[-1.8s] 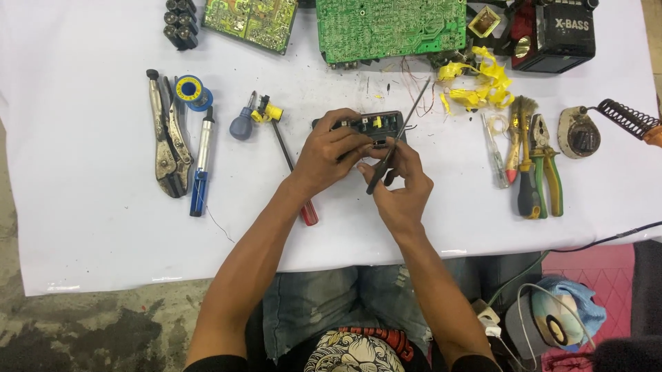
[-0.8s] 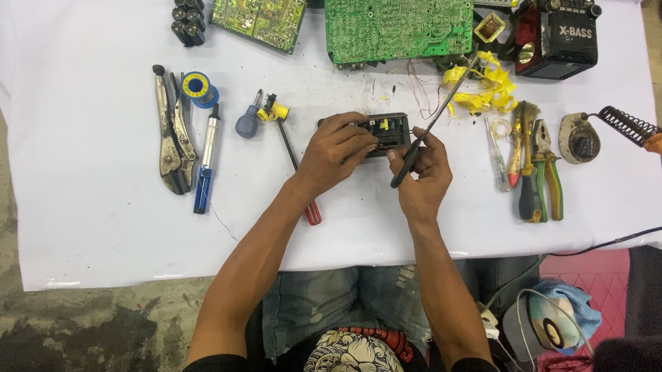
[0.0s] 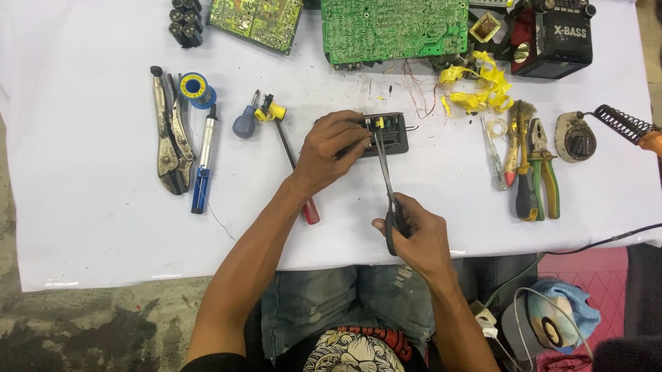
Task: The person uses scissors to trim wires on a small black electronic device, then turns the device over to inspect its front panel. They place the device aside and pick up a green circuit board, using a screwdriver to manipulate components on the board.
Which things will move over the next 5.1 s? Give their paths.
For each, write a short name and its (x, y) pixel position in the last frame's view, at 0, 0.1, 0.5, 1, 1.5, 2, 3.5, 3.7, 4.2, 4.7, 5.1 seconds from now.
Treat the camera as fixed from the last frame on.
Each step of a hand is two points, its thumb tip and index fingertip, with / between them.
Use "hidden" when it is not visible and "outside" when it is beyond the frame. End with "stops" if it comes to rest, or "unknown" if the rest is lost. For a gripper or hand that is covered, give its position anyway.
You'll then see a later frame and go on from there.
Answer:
right hand: (376, 222)/(390, 197) (374, 219)/(388, 195) (374, 212)/(386, 190) (369, 212)/(384, 188) (371, 212)/(384, 189) (374, 211)/(377, 190) (369, 215)/(374, 191) (370, 214)/(377, 190) (369, 212)/(378, 189) (385, 201)/(375, 190) (366, 214)/(372, 192)

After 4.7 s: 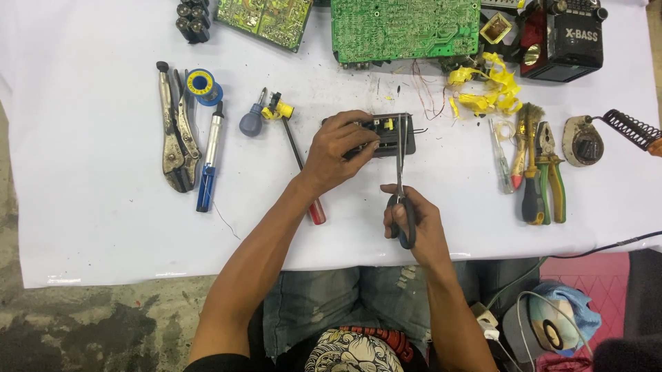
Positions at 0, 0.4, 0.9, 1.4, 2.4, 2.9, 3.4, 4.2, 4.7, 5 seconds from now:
black-handled scissors: (400, 189) (386, 191) (409, 186) (472, 149) (467, 157) stops
right hand: (391, 204)/(380, 191) (371, 215)/(377, 193) (417, 198)/(389, 183) (451, 171)/(479, 155) (468, 177)/(476, 169) (385, 132)/(378, 124) (390, 131)/(389, 132) (374, 155)/(388, 148) (388, 143)/(383, 142) (393, 138)/(391, 139)

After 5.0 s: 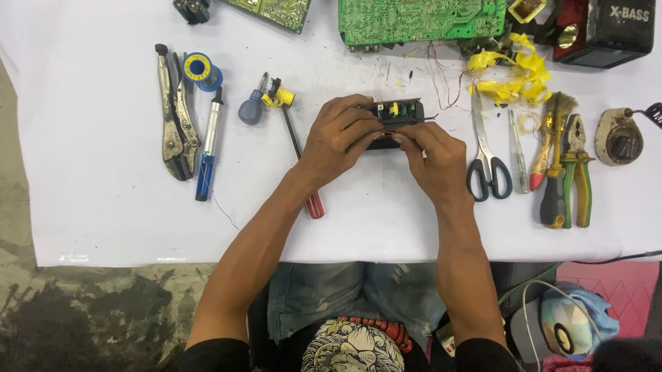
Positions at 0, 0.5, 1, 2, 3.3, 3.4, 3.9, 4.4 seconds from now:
left hand: (381, 130)/(382, 125) (381, 128)/(381, 124) (380, 130)/(382, 125) (416, 128)/(415, 123) (419, 124)/(417, 113) (417, 121)/(418, 112) (419, 121)/(421, 113) (417, 120)/(416, 118)
right hand: (401, 130)/(398, 130) (407, 131)/(405, 141) (452, 118)/(447, 107) (436, 122)/(432, 111) (433, 124)/(423, 117) (430, 126)/(423, 116) (427, 124)/(426, 118) (439, 118)/(430, 113)

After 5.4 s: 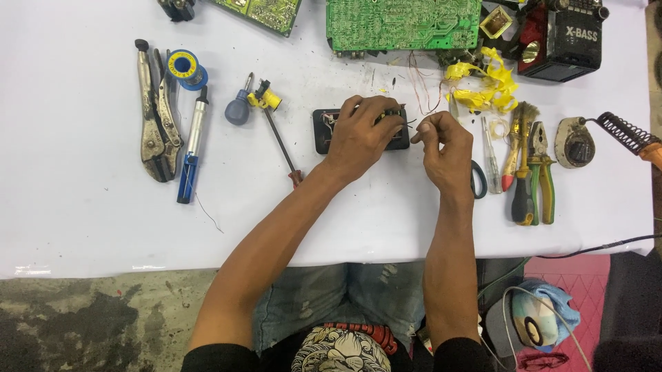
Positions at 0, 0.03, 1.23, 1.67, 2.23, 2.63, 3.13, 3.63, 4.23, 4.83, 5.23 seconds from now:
black and red electronic device: (361, 129) (361, 129) (366, 131) (369, 131) (375, 134) (368, 126) (374, 107) (369, 104) (365, 113) (377, 149) (385, 119)
left hand: (402, 123)/(399, 121) (402, 123)/(399, 121) (404, 132)/(407, 120) (345, 160)/(347, 102) (341, 152)/(357, 112) (343, 149)/(331, 67) (356, 101)/(358, 110) (376, 122)/(361, 118) (370, 134)/(357, 110) (367, 156)/(363, 119) (373, 126)/(360, 108)
right hand: (424, 123)/(418, 130) (424, 123)/(419, 130) (399, 142)/(397, 100) (391, 150)/(396, 107) (393, 148)/(410, 99) (389, 146)/(404, 102) (389, 129)/(391, 134) (376, 134)/(371, 141) (395, 150)/(390, 133) (391, 139)/(399, 100) (406, 115)/(426, 92)

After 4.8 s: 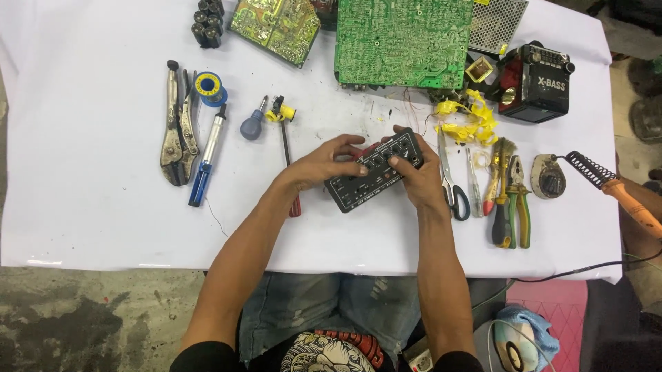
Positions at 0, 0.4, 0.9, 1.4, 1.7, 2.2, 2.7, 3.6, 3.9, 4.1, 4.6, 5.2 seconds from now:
black and red electronic device: (374, 169) (383, 144) (377, 143) stops
left hand: (366, 173)/(363, 143) (372, 149)/(361, 133) (369, 147)/(353, 118) (364, 144)/(350, 113) stops
right hand: (388, 161)/(396, 128) (401, 142)/(419, 123) (396, 141)/(413, 121) (410, 141)/(418, 127) (405, 142)/(406, 135) (401, 141)/(405, 138) (402, 141)/(411, 133) (406, 141)/(416, 139) (406, 142)/(413, 141) (405, 142)/(412, 141) (406, 144)/(414, 141) (411, 145)/(431, 135)

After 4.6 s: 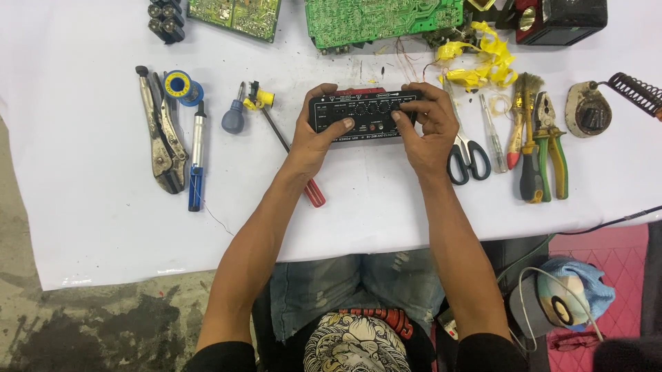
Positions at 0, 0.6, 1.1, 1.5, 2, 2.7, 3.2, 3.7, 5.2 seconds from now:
black and red electronic device: (364, 116) (363, 116) (362, 115) (363, 116) (364, 117) (365, 117) (364, 117) (363, 118) (378, 103)
right hand: (395, 110)/(403, 105) (401, 111)/(422, 95) (401, 110)/(418, 96) (411, 111)/(420, 94) (410, 112)/(418, 94) (387, 110)/(402, 111) (389, 111)/(397, 113) (388, 111)/(395, 110) (382, 103)/(385, 91)

